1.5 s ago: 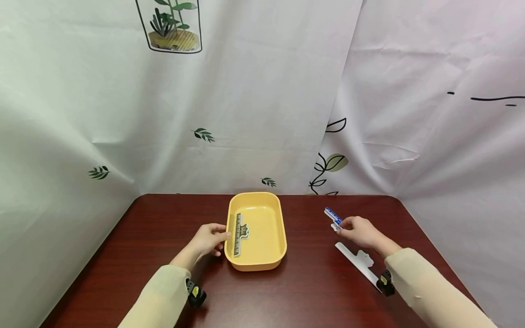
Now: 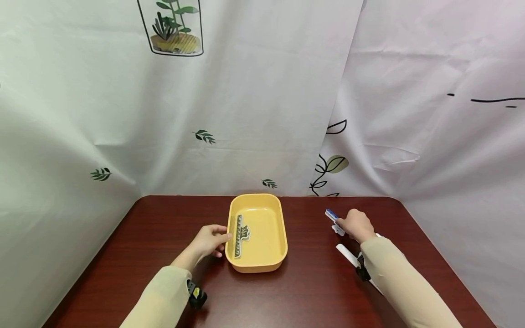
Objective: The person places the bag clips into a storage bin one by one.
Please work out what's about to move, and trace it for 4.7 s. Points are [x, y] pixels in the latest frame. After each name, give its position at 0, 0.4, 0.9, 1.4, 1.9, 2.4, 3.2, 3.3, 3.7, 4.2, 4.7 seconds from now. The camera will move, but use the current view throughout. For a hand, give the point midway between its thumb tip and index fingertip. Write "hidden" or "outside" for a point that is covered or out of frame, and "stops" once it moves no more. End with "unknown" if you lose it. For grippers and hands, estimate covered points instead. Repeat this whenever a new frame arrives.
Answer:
blue bag clip: [336, 220] [334, 218] [334, 219] [328, 223] [329, 220] [330, 217] [327, 219] [327, 220] [326, 220] [323, 219] [321, 220]
right hand: [341, 228] [337, 228] [336, 230] [332, 231] [334, 231] [333, 227] [334, 221] [334, 221] [332, 221] [329, 220] [325, 221]

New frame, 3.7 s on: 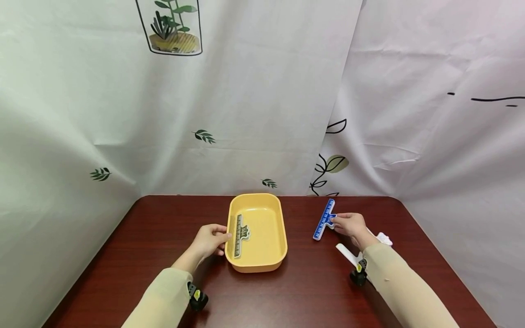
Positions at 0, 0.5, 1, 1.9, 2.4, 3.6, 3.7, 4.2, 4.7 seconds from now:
blue bag clip: [326, 220] [321, 218] [318, 220] [308, 221] [304, 221] [297, 221] [296, 221] [291, 221] [287, 223]
right hand: [332, 220] [329, 219] [325, 221] [315, 221] [311, 219] [303, 217] [302, 217] [297, 216] [291, 217]

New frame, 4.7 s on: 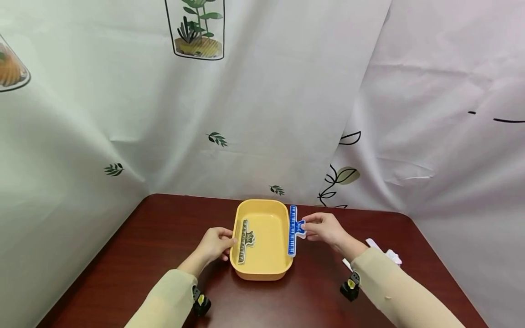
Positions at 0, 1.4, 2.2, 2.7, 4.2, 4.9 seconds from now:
blue bag clip: [294, 231] [284, 231] [276, 233] [272, 235] [263, 242] [259, 245]
right hand: [299, 225] [288, 226] [279, 227] [275, 228] [264, 236] [260, 241]

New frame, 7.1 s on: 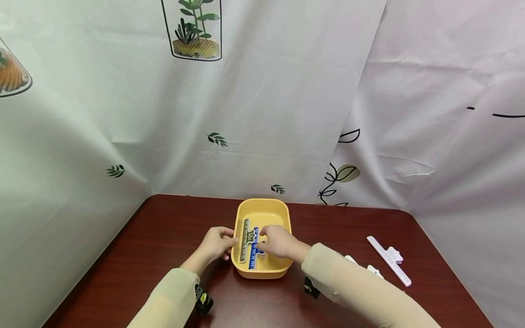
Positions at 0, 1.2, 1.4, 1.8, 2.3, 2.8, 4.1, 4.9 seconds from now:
right hand: [254, 243] [267, 239] [270, 238] [278, 237] [289, 235] [302, 236] [332, 250] [347, 259]

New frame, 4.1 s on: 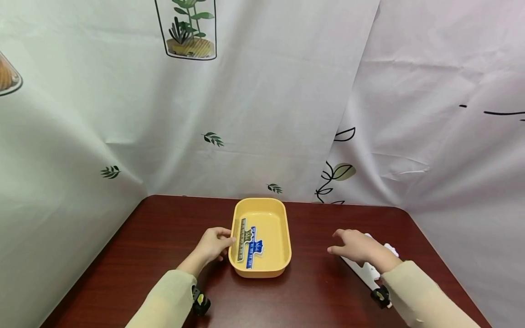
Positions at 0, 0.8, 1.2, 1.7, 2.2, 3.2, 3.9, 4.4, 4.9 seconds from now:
red bag clip with white back: [367, 276] [367, 276] [367, 276] [367, 276] [367, 276] [367, 278] [362, 272] [357, 271] [353, 264]
right hand: [329, 248] [343, 257] [347, 259] [353, 265] [358, 275] [366, 268] [358, 261] [349, 264] [352, 263]

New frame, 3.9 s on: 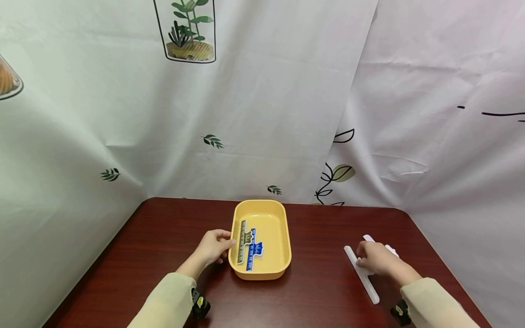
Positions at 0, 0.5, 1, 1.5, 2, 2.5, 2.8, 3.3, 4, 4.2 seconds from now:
red bag clip with white back: [362, 273] [357, 272] [353, 265] [345, 261] [342, 260] [341, 260] [341, 260] [337, 259] [325, 249] [322, 247]
right hand: [358, 263] [349, 266] [352, 265] [348, 263] [347, 260] [340, 257] [340, 258] [339, 256] [329, 246] [327, 246]

